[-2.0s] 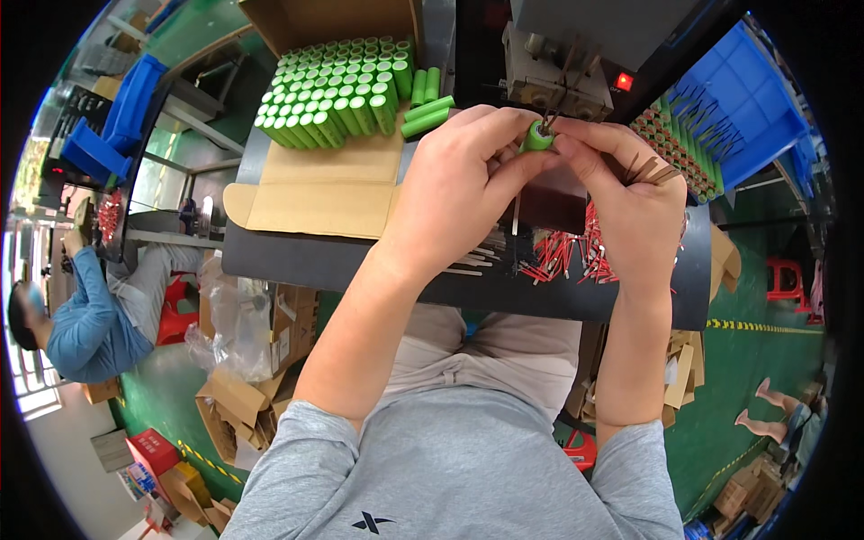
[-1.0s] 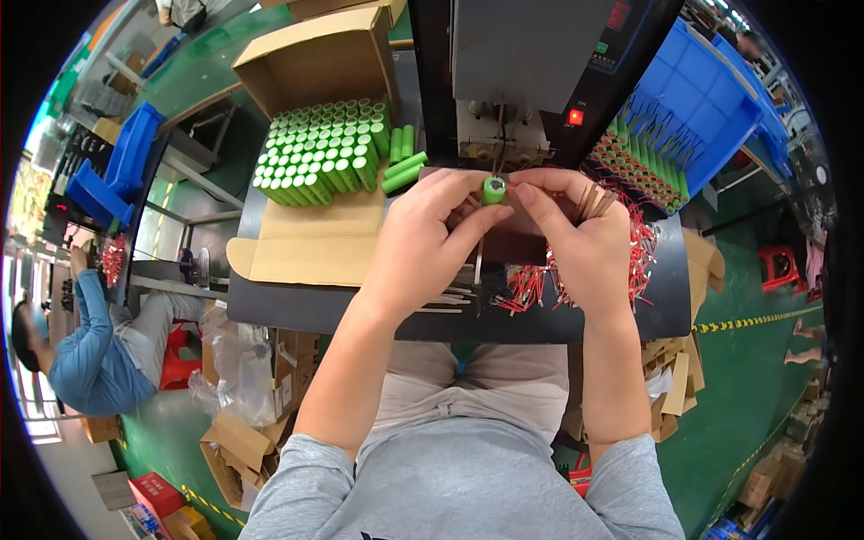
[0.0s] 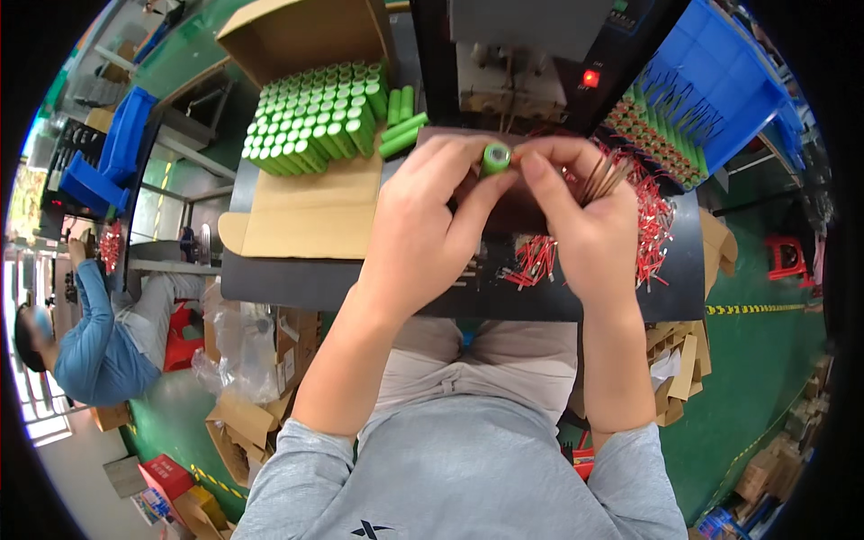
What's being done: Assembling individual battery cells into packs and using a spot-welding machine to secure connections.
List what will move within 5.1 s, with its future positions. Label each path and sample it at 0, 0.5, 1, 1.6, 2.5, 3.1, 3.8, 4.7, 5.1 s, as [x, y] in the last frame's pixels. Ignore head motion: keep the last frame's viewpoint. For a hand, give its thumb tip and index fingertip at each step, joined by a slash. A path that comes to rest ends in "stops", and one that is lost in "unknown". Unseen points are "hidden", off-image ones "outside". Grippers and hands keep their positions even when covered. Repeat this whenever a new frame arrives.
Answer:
green battery cell: [494, 159] [504, 145] [503, 140] [500, 163] [559, 333] [655, 120] hidden hidden hidden
bunch of metal strips: [603, 180] [613, 163] [614, 159] [620, 190] hidden hidden hidden [515, 272] [520, 273]
short red wire: [513, 155] [523, 143] [521, 134] [520, 161] [592, 340] hidden hidden hidden hidden
left hand: [499, 176]/[496, 152] [499, 168]/[491, 139] [498, 163]/[490, 136] [499, 184]/[499, 155] [554, 336]/[561, 327] [555, 304]/[559, 299] [544, 299]/[548, 299] [278, 202]/[262, 178] [290, 202]/[279, 186]
right hand: [532, 154]/[522, 150] [539, 147]/[525, 145] [536, 139]/[526, 137] [542, 167]/[534, 159] [586, 336]/[580, 298] [651, 128]/[667, 125] [588, 199]/[572, 197] [488, 276]/[480, 265] [486, 282]/[493, 282]

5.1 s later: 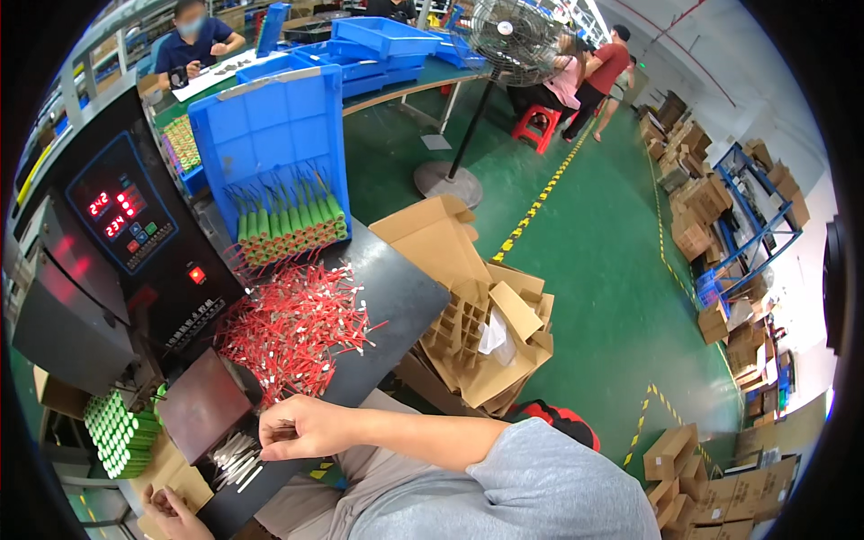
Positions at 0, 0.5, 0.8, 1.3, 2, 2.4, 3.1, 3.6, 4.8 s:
green battery cell: hidden hidden hidden [148, 471] [182, 391] [184, 385] [185, 383] [185, 384] [181, 410]
bunch of metal strips: [282, 432] [298, 413] [309, 401] [311, 402] [210, 335] [199, 338] [199, 337] hidden hidden
metal strip with black lead: hidden hidden hidden hidden [189, 379] [179, 378] [177, 376] hidden [221, 418]
left hand: [160, 492]/[146, 485] [162, 497]/[148, 491] [152, 489]/[122, 481] [154, 469]/[141, 467] [193, 402]/[174, 390] [197, 400]/[175, 382] [195, 399]/[173, 381] [195, 401]/[178, 383] [190, 410]/[178, 404]
right hand: [267, 459]/[276, 452] [289, 451]/[273, 439] [287, 428]/[283, 426] [285, 430]/[289, 430] [187, 367]/[200, 370] [176, 370]/[188, 377] [176, 369]/[186, 374] unknown

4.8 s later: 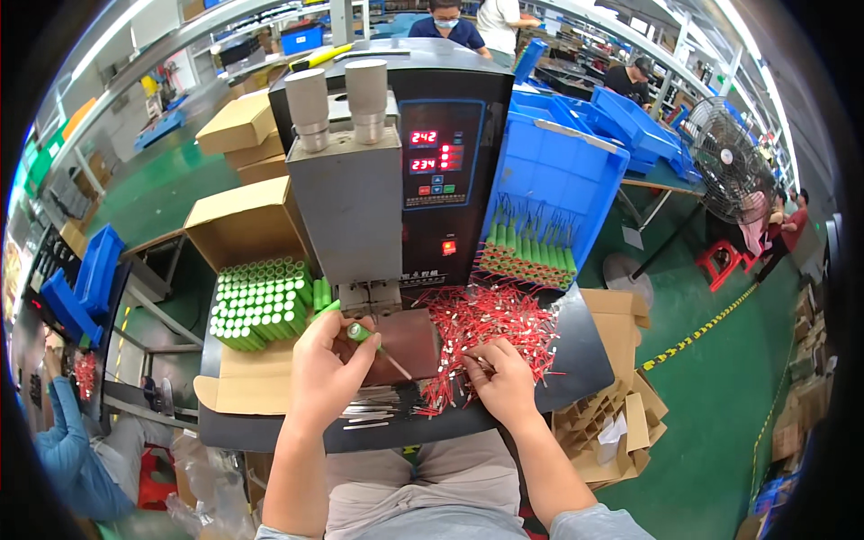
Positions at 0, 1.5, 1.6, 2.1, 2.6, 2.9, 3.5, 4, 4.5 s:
green battery cell: [362, 335] [389, 323] [390, 321] [392, 319] [393, 318] [389, 321] [388, 322] [395, 351] [485, 393]
bunch of metal strips: hidden [465, 321] [467, 322] [468, 320] [467, 320] [465, 321] [466, 320] [477, 351] hidden
metal strip with black lead: [396, 364] [393, 374] [394, 374] [396, 373] [396, 372] [394, 373] [393, 371] [401, 403] hidden
short red wire: hidden [397, 317] [398, 316] [398, 315] [398, 317] [398, 317] [396, 316] [405, 346] [525, 386]
left hand: [371, 341]/[363, 329] [392, 338]/[386, 313] [394, 338]/[387, 313] [394, 336]/[386, 312] [393, 337]/[386, 312] [390, 337]/[385, 315] [390, 337]/[385, 315] [397, 369]/[398, 348] [444, 427]/[457, 414]
right hand: [469, 360]/[474, 355] [407, 318]/[407, 311] [406, 320]/[406, 312] [407, 318]/[405, 306] [405, 316]/[404, 307] [404, 320]/[403, 310] [404, 321]/[403, 312] [415, 353]/[411, 341] [510, 383]/[504, 363]

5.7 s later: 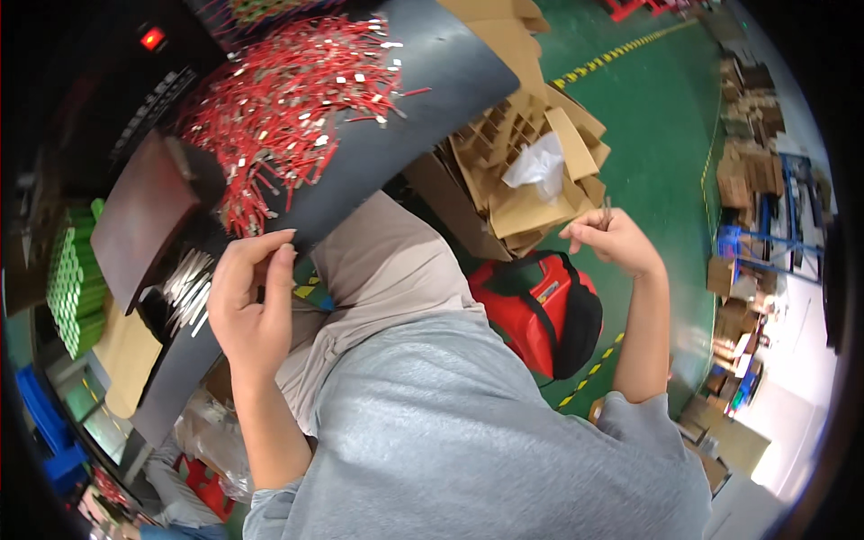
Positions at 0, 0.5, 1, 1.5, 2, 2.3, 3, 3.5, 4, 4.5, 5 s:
bunch of metal strips: [606, 216] [584, 267] [564, 305] [548, 333] [574, 307] [560, 311] hidden hidden hidden [722, 310] [448, 351]
black waist bag: [574, 321] [573, 332] [580, 317] [581, 321] [581, 331] [583, 325] [585, 322] [570, 336] [588, 339] [611, 310] [461, 388]
left hand: [285, 251]/[286, 239] [275, 241]/[277, 228] [271, 235]/[272, 222] [270, 239]/[271, 224] [275, 248]/[277, 230] [391, 303]/[398, 290] [512, 335]/[513, 322] [511, 348]/[518, 347] [535, 384]/[545, 388] [568, 491]/[596, 483] outside
right hand: [571, 237]/[568, 238] [566, 327]/[595, 318] [536, 325]/[552, 311] [535, 360]/[540, 357] [551, 314]/[554, 325] [540, 311]/[534, 326] [531, 315]/[528, 303] [557, 264]/[565, 267] [627, 284]/[621, 304] [695, 285]/[677, 302] [382, 383]/[397, 385]

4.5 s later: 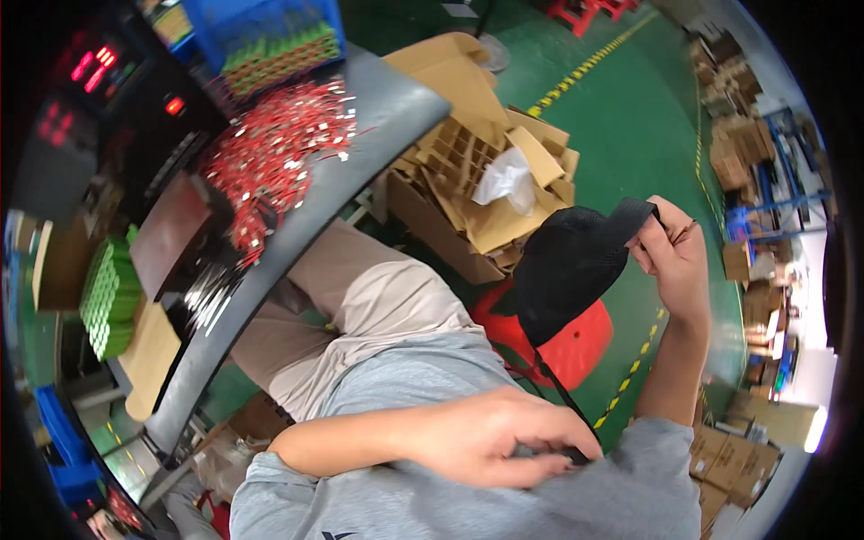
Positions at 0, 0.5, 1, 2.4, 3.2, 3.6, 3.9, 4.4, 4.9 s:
bunch of metal strips: [682, 232] [386, 298] [332, 301] [247, 291] hidden hidden hidden hidden hidden
black waist bag: [567, 270] [387, 364] [368, 358] [301, 354] [352, 327] [383, 324] [388, 325] [332, 325] [304, 335]
left hand: [558, 462]/[591, 450] [363, 516]/[370, 510] [296, 443]/[290, 432] [292, 400]/[300, 383] [304, 486]/[303, 469] [305, 471]/[307, 458] [307, 447]/[317, 433] [319, 457]/[323, 432] [285, 428]/[275, 397]
right hand: [640, 216]/[633, 243] [341, 338]/[357, 344] [306, 330]/[305, 336] [248, 340]/[245, 332] [375, 296]/[356, 251] [417, 315]/[423, 287] [431, 312]/[441, 294] [405, 387]/[378, 356] [377, 428]/[375, 403]

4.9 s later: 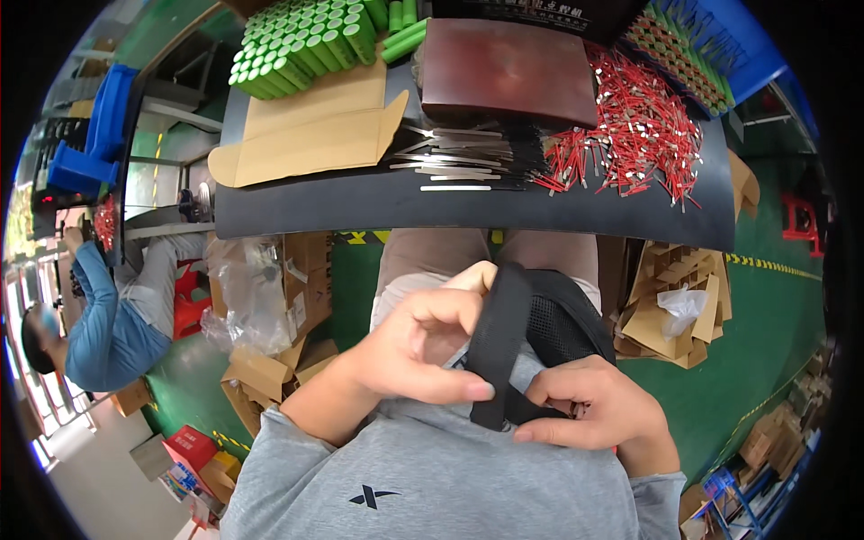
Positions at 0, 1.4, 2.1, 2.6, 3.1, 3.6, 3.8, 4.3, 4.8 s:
bunch of metal strips: hidden [678, 355] [635, 393] [664, 322] [621, 308] hidden hidden hidden hidden
black waist bag: [560, 321] [586, 342] [585, 330] [587, 350] [561, 336] [564, 337] [571, 341] [600, 363] [593, 404]
left hand: [480, 398]/[494, 356] [513, 300]/[505, 232] [529, 336]/[549, 277] [523, 338]/[543, 298] [483, 319]/[469, 296] [521, 305]/[491, 292] [539, 307]/[506, 290] [579, 331]/[559, 314] [508, 328]/[516, 312]
right hand: [522, 436]/[536, 413] [644, 351]/[601, 332] [542, 398]/[566, 359] [630, 306]/[611, 295] [579, 341]/[590, 303] [572, 358]/[599, 303] [577, 357]/[600, 301] [610, 372]/[590, 337] [612, 411]/[595, 386]

